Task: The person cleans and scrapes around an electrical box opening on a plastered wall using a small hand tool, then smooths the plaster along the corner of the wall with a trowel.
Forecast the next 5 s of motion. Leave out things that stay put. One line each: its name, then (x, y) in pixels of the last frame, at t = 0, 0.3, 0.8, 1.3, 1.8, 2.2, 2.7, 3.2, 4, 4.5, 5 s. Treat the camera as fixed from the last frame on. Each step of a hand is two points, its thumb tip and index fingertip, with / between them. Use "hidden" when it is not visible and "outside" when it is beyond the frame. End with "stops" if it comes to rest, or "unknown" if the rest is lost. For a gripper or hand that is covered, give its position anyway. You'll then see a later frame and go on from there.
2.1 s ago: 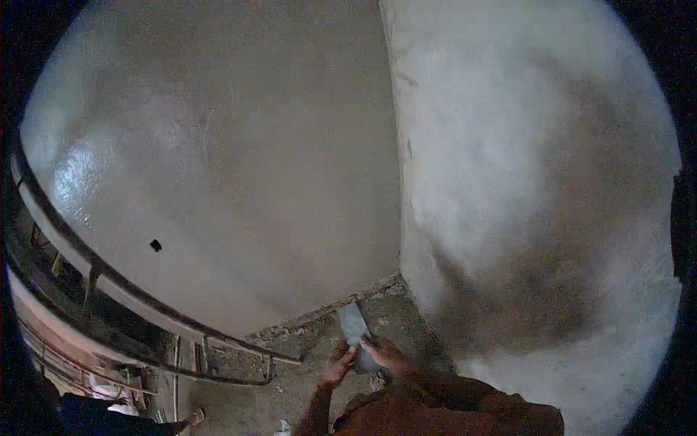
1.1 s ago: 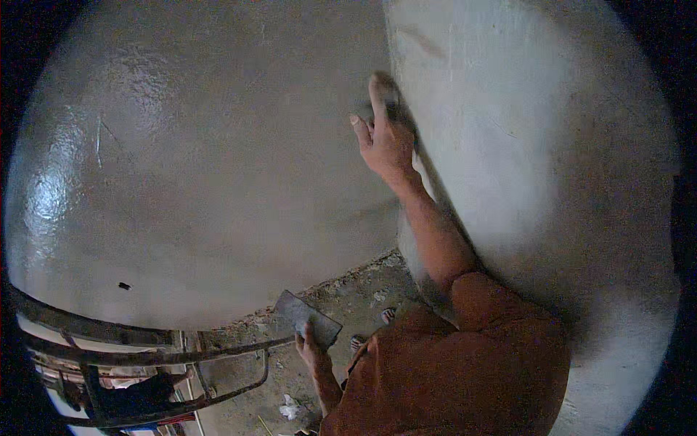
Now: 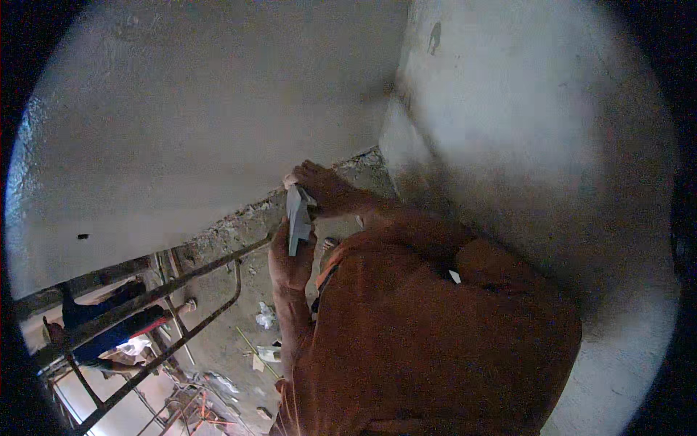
rectangular steel plastering trowel: (297, 218) (286, 201) (256, 249) (268, 249) (282, 243) (286, 239) (295, 228) (292, 223) (264, 220) (293, 237) (298, 232)
left hand: (296, 232)/(299, 223) (285, 242)/(265, 226) (261, 240)/(206, 239) (261, 238)/(206, 235) (265, 239)/(234, 237) (270, 229)/(241, 222) (274, 221)/(251, 213) (269, 215)/(247, 216) (274, 213)/(246, 210) (284, 221)/(246, 227) (294, 224)/(254, 238)
right hand: (299, 212)/(285, 192) (298, 228)/(287, 213) (274, 259)/(254, 244) (261, 248)/(246, 236) (270, 242)/(262, 238) (276, 234)/(264, 232) (280, 216)/(278, 215) (283, 217)/(275, 216) (261, 220)/(256, 219) (278, 223)/(271, 224) (289, 219)/(284, 216)

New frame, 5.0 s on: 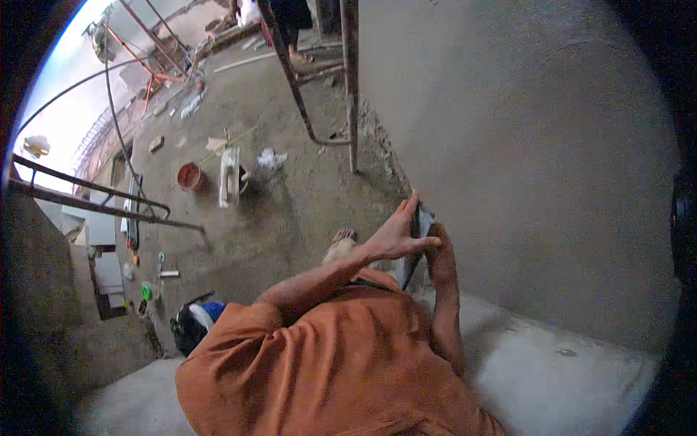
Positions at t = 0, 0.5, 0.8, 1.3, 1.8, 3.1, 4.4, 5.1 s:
rectangular steel plastering trowel: (417, 242) (397, 238) (361, 198) (287, 204) (265, 212) (250, 202) (284, 160) (295, 167)
left hand: (434, 244)/(413, 192) (406, 222)/(379, 193) (367, 187)/(338, 173) (260, 186)/(272, 186) (234, 201)/(249, 203) (231, 201)/(244, 196) (281, 167)/(288, 171) (286, 178)/(295, 185)
right hand: (434, 236)/(427, 224) (403, 237)/(403, 226) (355, 224)/(369, 197) (295, 210)/(306, 188) (270, 222)/(269, 199) (248, 198)/(251, 200) (247, 137)/(242, 136) (243, 139)/(242, 137)

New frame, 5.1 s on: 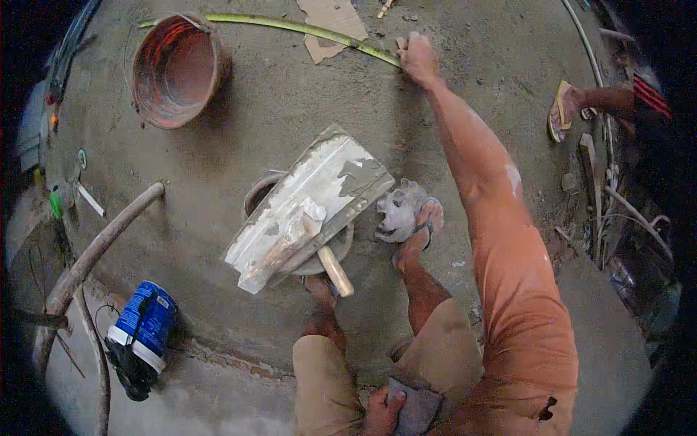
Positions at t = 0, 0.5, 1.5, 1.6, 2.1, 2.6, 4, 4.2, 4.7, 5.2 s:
rectangular steel plastering trowel: (413, 408) (361, 423) (351, 426) (373, 435) (536, 423) (572, 393) (587, 363) (591, 372) (590, 354) (594, 361)
left hand: (390, 395)/(387, 392) (355, 396)/(355, 401) (387, 426)/(378, 397) (420, 431)/(410, 406) (575, 408)/(557, 396) (589, 388)/(580, 371) (601, 358)/(593, 343) (606, 366)/(598, 352) (604, 351)/(599, 333) (605, 360)/(598, 344)
right hand: (398, 47)/(402, 40) (450, 207)/(452, 204) outside outside outside outside outside outside outside outside

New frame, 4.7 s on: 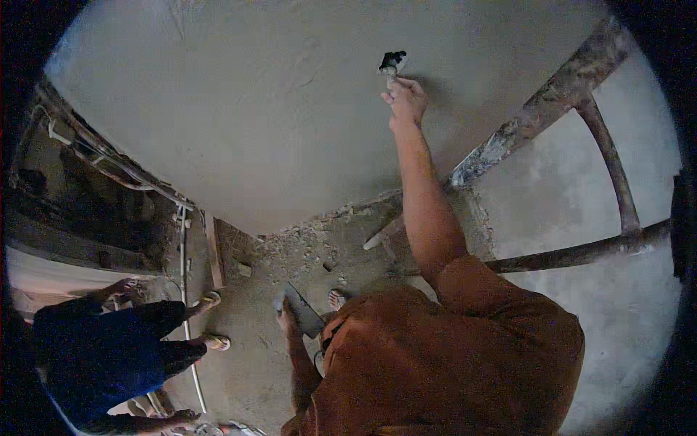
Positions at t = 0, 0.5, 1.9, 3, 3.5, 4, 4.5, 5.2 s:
rectangular steel plastering trowel: (300, 311) (297, 308) (305, 263) (284, 286) (284, 287) (287, 287) (283, 290) (285, 295)
small flat scraping stick: (392, 74) (387, 70) (321, 229) (371, 76) (372, 70) (372, 68) (375, 63) (391, 54)
left hand: (285, 299)/(286, 299) (284, 295)/(286, 294) (276, 246)/(292, 235) (253, 274)/(261, 263) (255, 272)/(265, 262) (258, 272)/(269, 262) (256, 278)/(263, 268) (263, 283)/(270, 273)
right hand: (390, 81)/(393, 80) (391, 72)/(394, 75) (353, 233)/(342, 228) (373, 78)/(373, 80) (376, 67)/(374, 68) (372, 64)/(372, 63) (379, 61)/(376, 61) (392, 58)/(392, 59)

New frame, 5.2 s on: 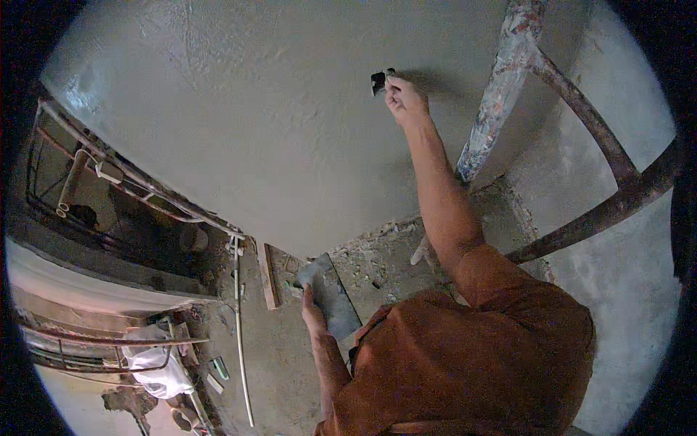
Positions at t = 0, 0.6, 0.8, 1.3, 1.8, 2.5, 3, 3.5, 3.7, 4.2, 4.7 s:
rectangular steel plastering trowel: (328, 296) (330, 298) (329, 298) (332, 286) (339, 261) (336, 261) (313, 278) (323, 281) (324, 285) (329, 277) (327, 283)
small flat scraping stick: (388, 74) (380, 86) (386, 90) (379, 117) (344, 229) (347, 220) (387, 143) (400, 84) (397, 84) (410, 83) (400, 81)
left hand: (307, 285)/(314, 279) (306, 285)/(316, 280) (305, 290)/(311, 283) (305, 276)/(316, 271) (310, 248)/(324, 239) (311, 249)/(327, 240) (286, 273)/(294, 263) (298, 277)/(307, 268) (297, 281)/(305, 272) (301, 276)/(313, 269) (298, 277)/(307, 270)
right hand: (389, 77)/(390, 78) (379, 88)/(385, 89) (382, 93)/(387, 94) (387, 119)/(385, 120) (358, 227)/(359, 228) (364, 230)/(357, 226) (394, 152)/(395, 144) (408, 86)/(409, 81) (404, 86)/(405, 81) (412, 83)/(412, 79) (405, 85)/(408, 80)

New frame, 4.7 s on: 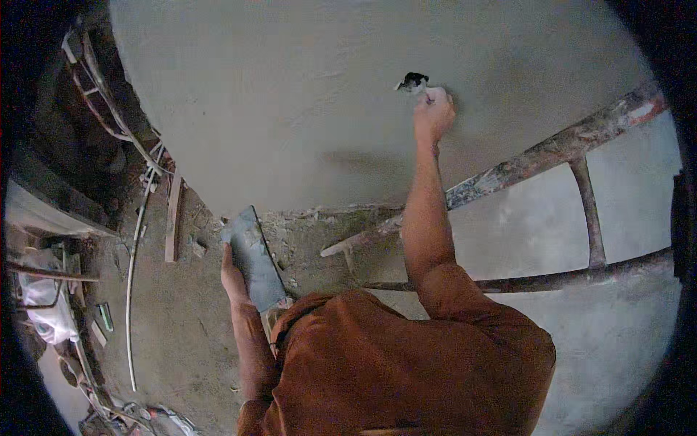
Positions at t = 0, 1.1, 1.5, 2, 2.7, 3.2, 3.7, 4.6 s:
small flat scraping stick: (421, 89) (401, 90) (403, 88) (413, 95) (414, 97) (402, 85) (408, 81) (416, 81)
right hand: (424, 95)/(429, 92) (405, 90)/(405, 91) (407, 90)/(407, 90) (418, 97)/(418, 100) (414, 99)/(418, 98) (408, 85)/(408, 85) (413, 85)/(413, 89) (419, 81)/(419, 85)

